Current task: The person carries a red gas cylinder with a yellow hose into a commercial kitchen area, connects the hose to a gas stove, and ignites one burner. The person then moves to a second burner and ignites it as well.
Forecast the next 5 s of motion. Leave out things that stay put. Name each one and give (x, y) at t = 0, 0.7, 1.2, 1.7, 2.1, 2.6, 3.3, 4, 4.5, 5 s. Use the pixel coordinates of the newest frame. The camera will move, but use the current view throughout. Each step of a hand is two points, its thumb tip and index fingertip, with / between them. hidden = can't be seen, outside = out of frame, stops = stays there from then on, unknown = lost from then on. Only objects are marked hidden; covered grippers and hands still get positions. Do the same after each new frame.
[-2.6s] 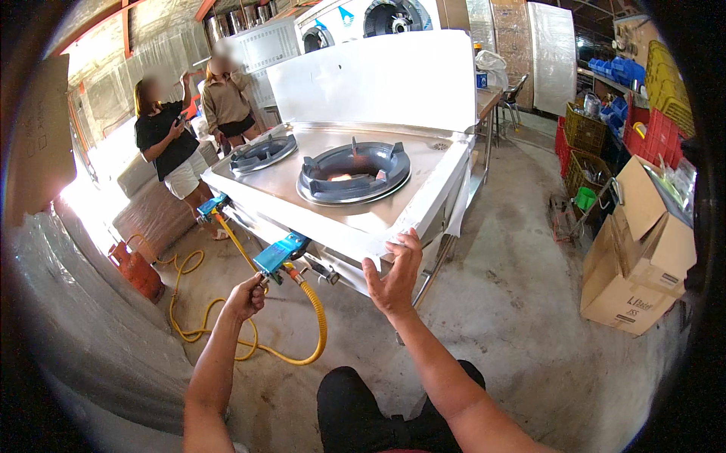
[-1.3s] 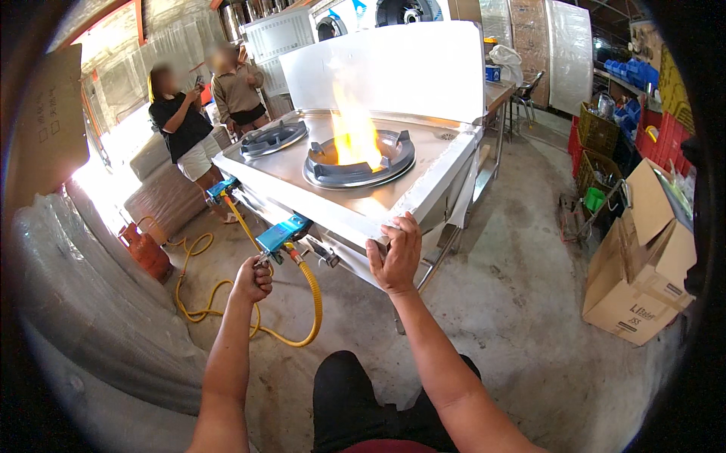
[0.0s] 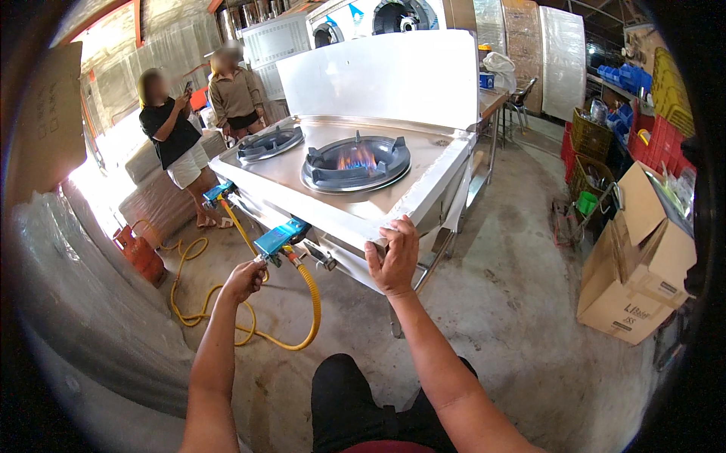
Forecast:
metal gas valve knob: (260, 259) (260, 258) (256, 258) (260, 260) (259, 259) (261, 258) (261, 260) (261, 260) (261, 260) (276, 282)
left hand: (261, 261)/(263, 269) (260, 262)/(262, 268) (258, 262)/(258, 268) (262, 262)/(264, 267) (262, 262)/(262, 270) (259, 260)/(263, 266) (255, 273)/(260, 274) (255, 350)/(256, 358) (254, 295)/(264, 309) (277, 292)/(288, 309)
right hand: (369, 242)/(385, 230) (367, 242)/(383, 230) (365, 244)/(382, 229) (368, 242)/(385, 230) (369, 242)/(386, 230) (370, 241)/(387, 229) (369, 243)/(387, 229) (396, 303)/(408, 271) unknown

